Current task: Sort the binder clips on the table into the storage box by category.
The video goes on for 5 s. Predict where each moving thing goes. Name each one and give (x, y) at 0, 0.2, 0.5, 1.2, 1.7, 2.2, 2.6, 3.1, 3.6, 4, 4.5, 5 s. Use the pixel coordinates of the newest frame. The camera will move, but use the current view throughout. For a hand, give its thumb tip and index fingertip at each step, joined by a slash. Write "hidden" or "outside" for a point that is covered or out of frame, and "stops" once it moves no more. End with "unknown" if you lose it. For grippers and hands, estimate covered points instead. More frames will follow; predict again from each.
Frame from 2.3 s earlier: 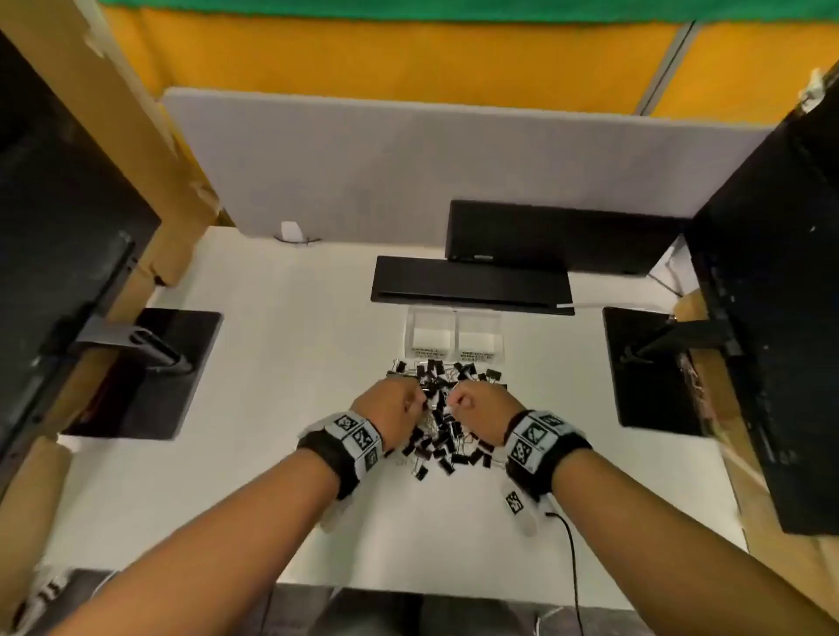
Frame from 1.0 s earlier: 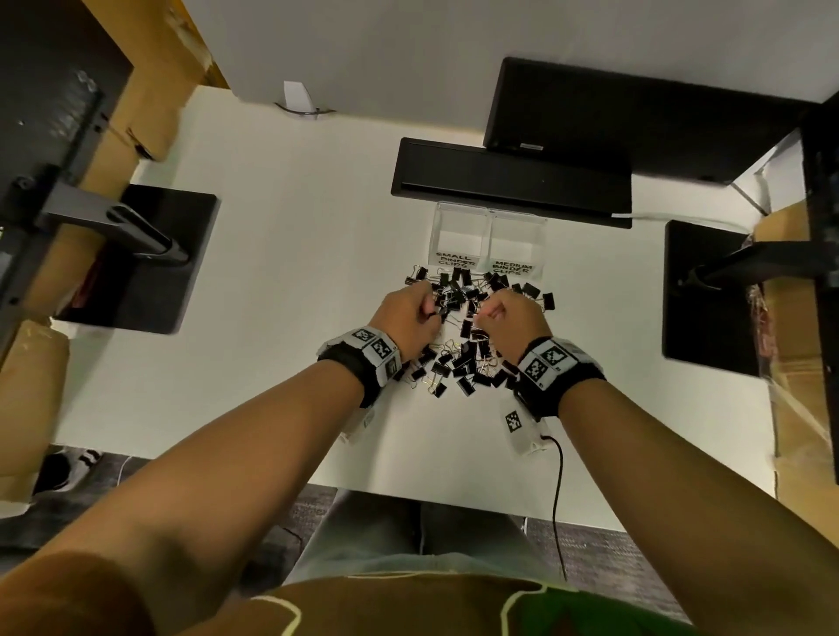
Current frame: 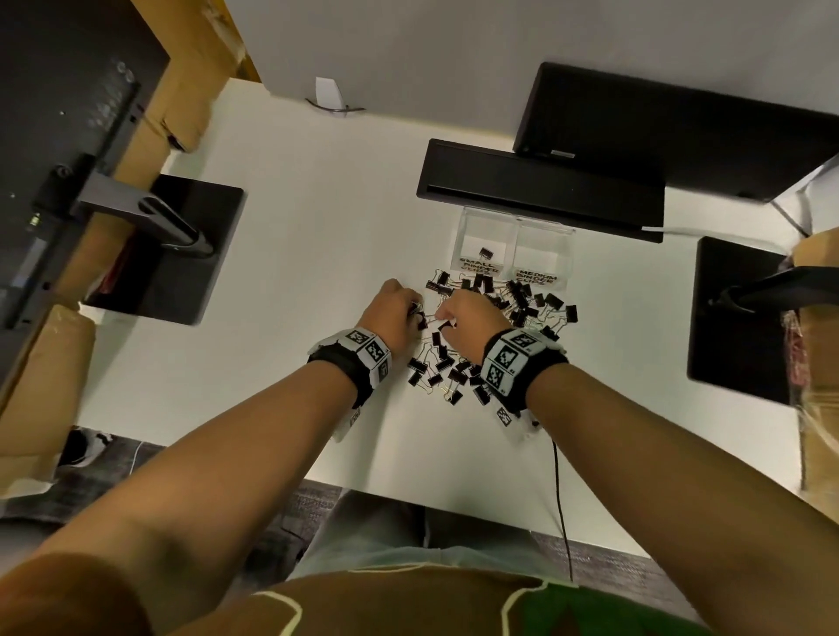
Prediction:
small black binder clip: (419, 315) (413, 306) (414, 311) (449, 254) (477, 245) stops
small black binder clip: hidden hidden hidden (451, 343) (514, 248) (492, 244) (491, 245) (491, 245) (491, 245) (491, 245) (491, 245) hidden
small black binder clip: hidden hidden hidden hidden hidden hidden hidden hidden (475, 318) (476, 324) (511, 261) (494, 244)
left hand: (414, 313)/(419, 299) (413, 309)/(416, 293) (410, 314)/(418, 303) (449, 255)/(449, 247) (479, 244)/(481, 234) (445, 315)/(458, 300) (463, 325)/(462, 311) (456, 319)/(463, 308) (444, 301)/(449, 293) (455, 296)/(461, 285) (445, 301)/(454, 296) (450, 300)/(455, 291)
right hand: (450, 324)/(438, 314) (458, 326)/(450, 321) (459, 315)/(450, 306) (452, 338)/(470, 356) (518, 237)/(513, 249) (490, 237)/(475, 236) (503, 315)/(495, 301) (497, 312)/(492, 300) (505, 295)/(498, 279) (479, 325)/(476, 320) (507, 258)/(501, 255) (482, 292)/(467, 287)

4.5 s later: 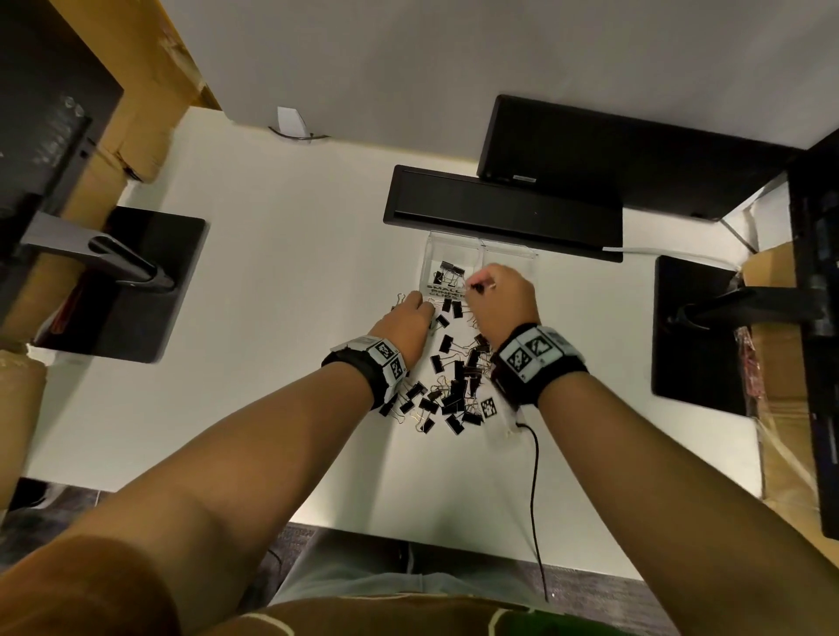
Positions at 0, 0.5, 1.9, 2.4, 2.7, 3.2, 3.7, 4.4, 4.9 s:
small black binder clip: (477, 287) (460, 270) hidden hidden hidden hidden hidden hidden hidden
small black binder clip: hidden (430, 315) (444, 256) (437, 264) hidden hidden hidden hidden hidden
small black binder clip: hidden hidden (459, 346) (485, 291) (455, 271) hidden hidden hidden hidden
small black binder clip: hidden hidden hidden (417, 322) (417, 322) (417, 322) (417, 322) (446, 345) (464, 269)
left hand: (414, 328)/(423, 323) (419, 327)/(424, 317) (450, 252)/(452, 253) (398, 274)/(406, 269) (388, 311)/(391, 295) (400, 331)/(392, 324) (391, 333)/(398, 321) (410, 311)/(411, 307) (407, 318)/(409, 310)
right hand: (472, 286)/(466, 283) (450, 319)/(436, 313) (463, 349)/(457, 344) (477, 286)/(471, 285) (469, 259)/(459, 254) (463, 344)/(449, 321) (439, 338)/(431, 323) (445, 347)/(446, 345) (474, 262)/(474, 244)

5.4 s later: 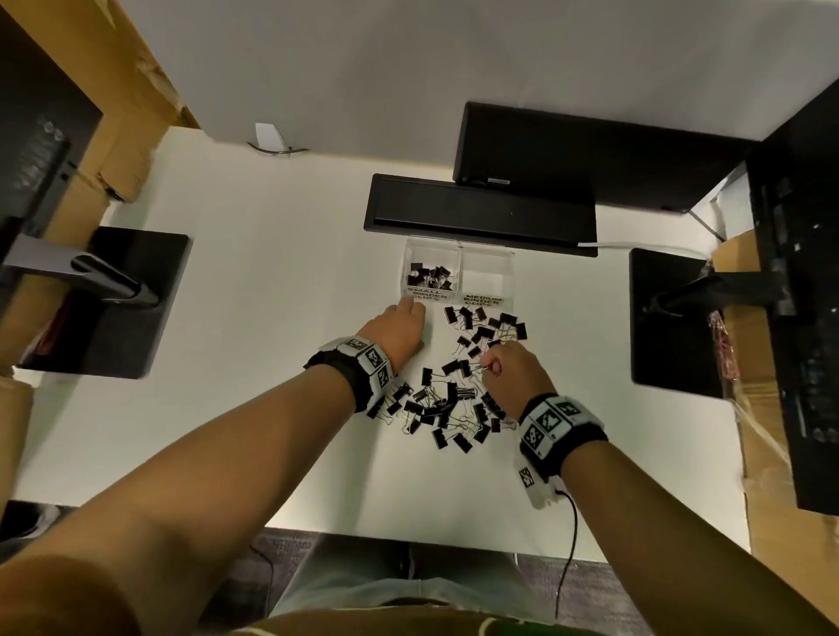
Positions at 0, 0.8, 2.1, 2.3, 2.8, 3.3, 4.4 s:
small black binder clip: hidden (490, 335) (469, 311) (456, 267) hidden hidden hidden
small black binder clip: hidden hidden (452, 357) (432, 334) (433, 276) hidden hidden
left hand: (410, 335)/(414, 318) (454, 361)/(452, 350) (441, 352)/(442, 344) (428, 339)/(432, 333) (421, 274)/(435, 271) (431, 330)/(436, 320) (462, 359)/(452, 339)
right hand: (492, 367)/(483, 367) (498, 342)/(483, 325) (478, 307)/(472, 304) (459, 266)/(446, 260) (490, 335)/(473, 327) (483, 350)/(483, 350) (477, 337)/(472, 339)

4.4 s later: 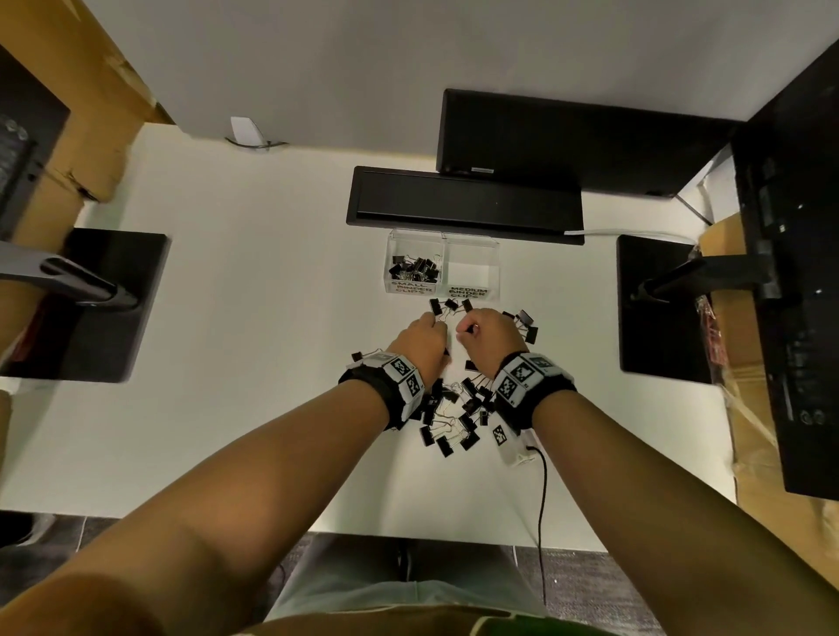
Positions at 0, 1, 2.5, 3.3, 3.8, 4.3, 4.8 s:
small black binder clip: (446, 350) (419, 258) hidden hidden hidden hidden hidden
small black binder clip: hidden hidden hidden (495, 319) (468, 329) (464, 332) (431, 260)
small black binder clip: hidden hidden hidden hidden hidden (376, 362) (381, 342)
left hand: (449, 353)/(439, 333) (422, 258)/(412, 250) (422, 326)/(424, 309) (395, 307)/(399, 306) (387, 327)/(384, 333) (379, 366)/(375, 346) (385, 346)/(378, 339)
right hand: (464, 330)/(459, 332) (477, 332)/(468, 334) (509, 324)/(504, 325) (495, 318)/(497, 315) (473, 331)/(471, 329) (457, 332)/(460, 335) (428, 264)/(422, 251)

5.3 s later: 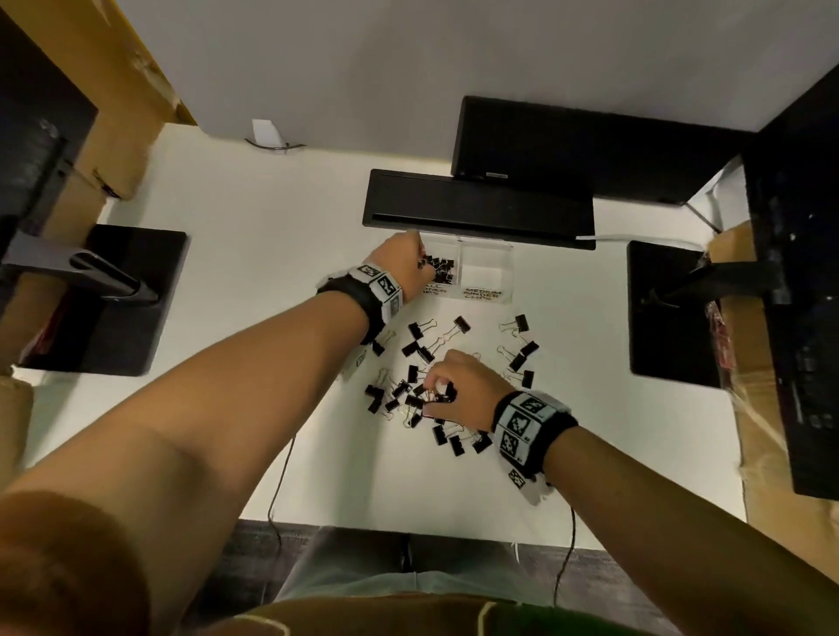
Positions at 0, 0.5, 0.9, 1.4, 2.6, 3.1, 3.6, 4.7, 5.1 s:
medium black binder clip: (378, 348) (378, 348) (368, 340) (369, 328) stops
medium black binder clip: hidden hidden hidden (374, 389) hidden (370, 342) stops
small black binder clip: hidden hidden hidden hidden (398, 383) (400, 383) (400, 378) (435, 253) (429, 260)
left hand: (430, 262)/(419, 252) (385, 285)/(385, 287) (379, 342)/(371, 332) (375, 399)/(371, 380) (379, 365)/(376, 360) (396, 385)/(412, 364) (396, 384)/(402, 367) (426, 251)/(433, 247) (432, 304)/(436, 294)
right hand: (426, 407)/(429, 390) (445, 360)/(442, 351) (428, 366)/(422, 356) (430, 363)/(421, 352) (458, 328)/(439, 328) (443, 358)/(430, 347) (442, 361)/(433, 359) (451, 373)/(433, 371) (437, 382)/(430, 373)

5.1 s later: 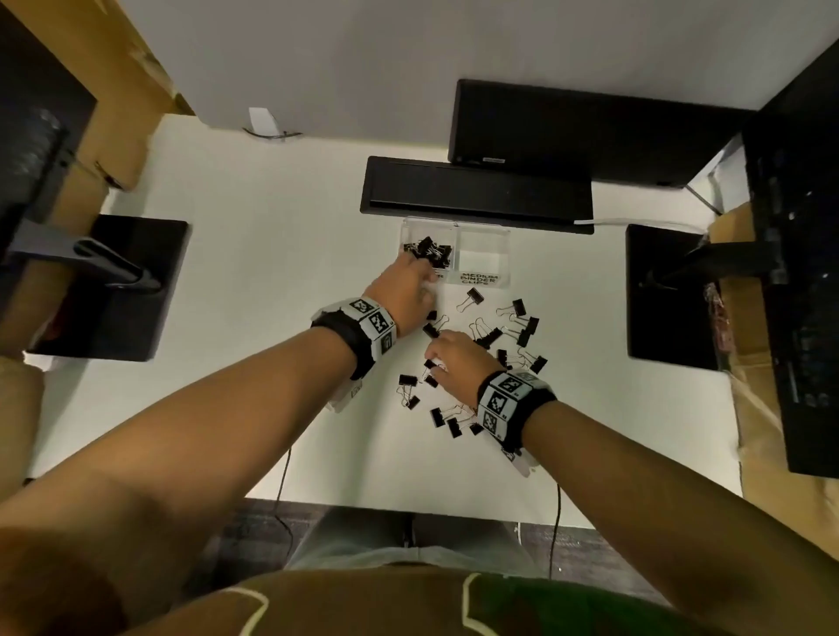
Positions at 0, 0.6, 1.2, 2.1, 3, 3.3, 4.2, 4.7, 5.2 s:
small black binder clip: (413, 401) (413, 401) (412, 394) (435, 244) hidden hidden hidden hidden hidden
small black binder clip: hidden (424, 373) (428, 369) (449, 312) hidden hidden hidden hidden hidden
left hand: (429, 288)/(433, 278) (385, 340)/(392, 338) (414, 401)/(412, 385) (428, 236)/(431, 237) (439, 398)/(434, 380) (448, 376)/(452, 364) (498, 409)/(498, 385) (452, 372)/(452, 364) (468, 358)/(474, 348)
right hand: (435, 365)/(429, 356) (450, 346)/(438, 330) (423, 377)/(422, 363) (461, 310)/(447, 310) (491, 365)/(477, 360) (518, 370)/(513, 363) (519, 372)/(521, 368) (510, 371)/(502, 363) (557, 342)/(553, 344)

